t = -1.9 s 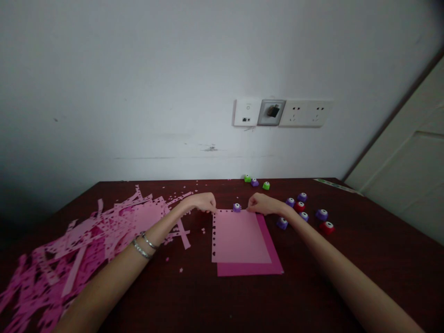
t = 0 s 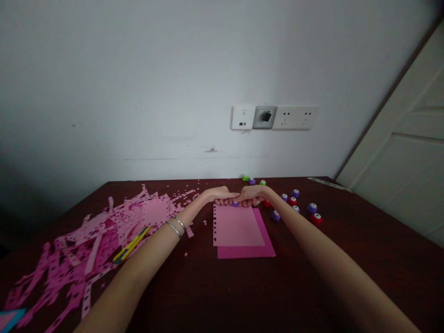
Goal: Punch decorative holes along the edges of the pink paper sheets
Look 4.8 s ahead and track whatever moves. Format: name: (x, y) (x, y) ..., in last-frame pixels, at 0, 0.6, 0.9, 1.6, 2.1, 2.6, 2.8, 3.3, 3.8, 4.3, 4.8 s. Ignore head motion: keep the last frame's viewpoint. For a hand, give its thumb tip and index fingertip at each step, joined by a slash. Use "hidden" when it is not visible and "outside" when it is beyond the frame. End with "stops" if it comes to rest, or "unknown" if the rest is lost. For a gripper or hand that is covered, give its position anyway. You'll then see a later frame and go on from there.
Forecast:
purple craft punch: (235, 204) (235, 204) (235, 204) (235, 204) (235, 202) (235, 201) (243, 194) (264, 206) (267, 209) stops
left hand: (244, 195)/(231, 204) (241, 200)/(230, 207) (242, 201)/(230, 205) (240, 199)/(228, 205) (235, 223)/(240, 220) (237, 225)/(241, 219) (236, 225)/(241, 217) (236, 225)/(241, 216) (234, 226)/(240, 218) (257, 186)/(257, 190) (260, 189)/(261, 189)
right hand: (230, 202)/(241, 206) (231, 203)/(243, 205) (231, 203)/(242, 206) (232, 201)/(244, 205) (237, 206)/(235, 202) (237, 204)/(235, 200) (243, 196)/(244, 193) (264, 208)/(266, 207) (268, 212)/(269, 209) (269, 184)/(269, 183) (265, 187)/(264, 186)

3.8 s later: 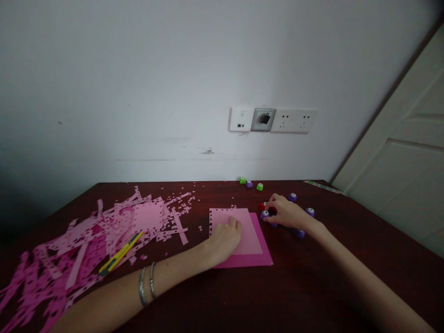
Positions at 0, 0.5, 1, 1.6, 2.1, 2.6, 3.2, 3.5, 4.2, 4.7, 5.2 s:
green craft punch: (259, 187) (259, 187) (260, 186) (259, 182) (231, 200) (230, 204) stops
left hand: (230, 232)/(237, 224) (254, 190)/(255, 194) (257, 192)/(258, 193) (256, 185)/(256, 186) (232, 204)/(230, 201) (229, 210)/(227, 205) (217, 214)/(214, 211) (216, 213)/(213, 212) (210, 213)/(206, 213) stops
right hand: (265, 217)/(266, 214) (266, 188)/(266, 187) (262, 191)/(262, 189) (262, 188)/(261, 186) (237, 203)/(238, 204) (235, 207)/(233, 209) (242, 212)/(241, 207) (242, 211)/(242, 210) (241, 207)/(243, 212) stops

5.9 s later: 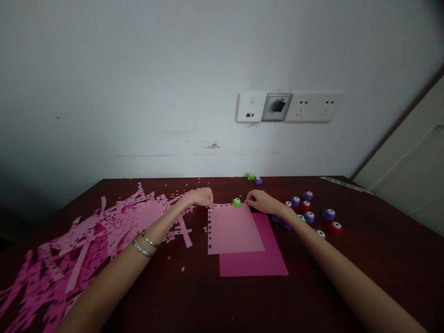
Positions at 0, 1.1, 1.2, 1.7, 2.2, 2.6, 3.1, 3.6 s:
light pink paper sheet: (234, 228) (234, 228) (234, 228) (234, 228) (234, 228) (235, 228) (238, 232) (241, 237)
green craft punch: (237, 203) (237, 203) (237, 203) (237, 203) (237, 204) (238, 202) (238, 202) (252, 191)
left hand: (214, 209)/(209, 209) (243, 202)/(231, 205) (242, 202)/(231, 204) (240, 204)/(231, 203) (245, 200)/(232, 203) (255, 238)/(245, 214) unknown
right hand: (247, 201)/(248, 204) (237, 202)/(245, 207) (236, 203)/(245, 208) (234, 204)/(244, 206) (234, 203)/(246, 205) (241, 197)/(247, 201) (240, 205)/(237, 200) (252, 192)/(252, 190)

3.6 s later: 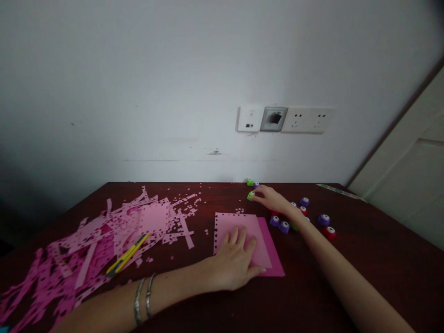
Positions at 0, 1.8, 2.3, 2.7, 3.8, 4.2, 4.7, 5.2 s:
light pink paper sheet: (240, 240) (248, 244) stops
green craft punch: (251, 196) (339, 219) stops
purple craft punch: (257, 184) (257, 184) (257, 185) (257, 185) (253, 209) stops
left hand: (265, 272)/(256, 238) (249, 188)/(249, 191) (252, 186)/(254, 189) (252, 188)/(254, 190) (247, 211)/(244, 210) (243, 227)/(238, 219) (241, 226)/(237, 214) (241, 227)/(237, 215)
right hand: (251, 197)/(251, 195) (297, 189)/(298, 190) (256, 189)/(263, 189) (258, 190)/(262, 190) (254, 201)/(255, 200) (262, 198)/(261, 198) (262, 207)/(259, 207) (260, 219)/(261, 218)

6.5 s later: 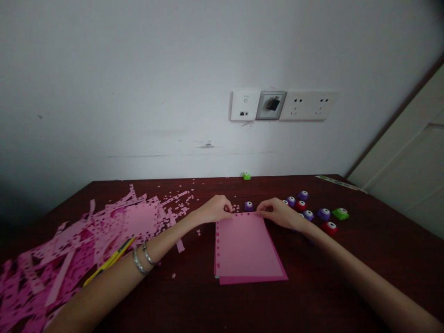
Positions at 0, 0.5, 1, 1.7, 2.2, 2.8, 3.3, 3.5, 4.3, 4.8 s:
light pink paper sheet: (246, 242) (244, 242) (243, 241) (242, 238) (239, 236) (238, 232) stops
left hand: (236, 217)/(233, 217) (234, 214)/(231, 214) (230, 212)/(230, 215) (230, 210)/(229, 213) (230, 208)/(227, 211) (229, 205)/(226, 208) (226, 205)/(224, 207) (227, 199)/(223, 198) (257, 207)/(243, 209) (253, 203)/(243, 206)
right hand: (256, 212)/(258, 218) (255, 212)/(256, 217) (257, 213)/(256, 217) (258, 209)/(256, 214) (258, 209)/(256, 213) (256, 205)/(254, 209) (256, 205)/(254, 210) (257, 198)/(258, 204) (244, 207)/(256, 212) (243, 205)/(257, 210)

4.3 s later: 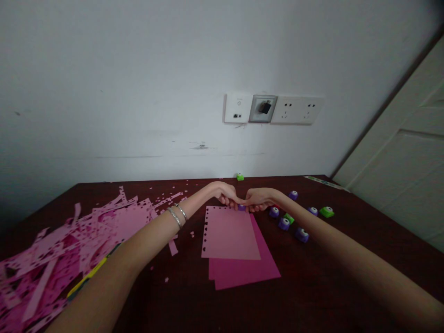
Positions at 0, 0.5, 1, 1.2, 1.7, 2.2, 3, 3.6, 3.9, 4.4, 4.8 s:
light pink paper sheet: (230, 231) (230, 231) (230, 232) (230, 232) (233, 235) (235, 240) stops
purple craft punch: (241, 207) (242, 207) (241, 206) (241, 206) (245, 201) (273, 187) (275, 191) stops
green craft punch: (240, 177) (240, 177) (240, 177) (240, 177) (240, 177) (240, 177) (240, 177) (239, 177) (240, 176) (241, 177) (236, 190)
left hand: (250, 208)/(236, 209) (246, 203)/(236, 207) (254, 273)/(244, 229) (254, 275)/(245, 232) (254, 272)/(248, 235) (252, 270)/(250, 241) (231, 202)/(230, 197) (232, 178)/(236, 179) (235, 180)/(238, 181) (235, 179)/(237, 179) (234, 189)/(234, 183)
right hand: (237, 207)/(249, 212) (236, 205)/(250, 210) (245, 209)/(242, 200) (245, 209)/(241, 204) (247, 206)/(246, 201) (270, 189)/(275, 189) (272, 186)/(275, 187) (239, 179)/(245, 180) (238, 178)/(244, 179) (238, 180)/(244, 181) (241, 194)/(239, 192)

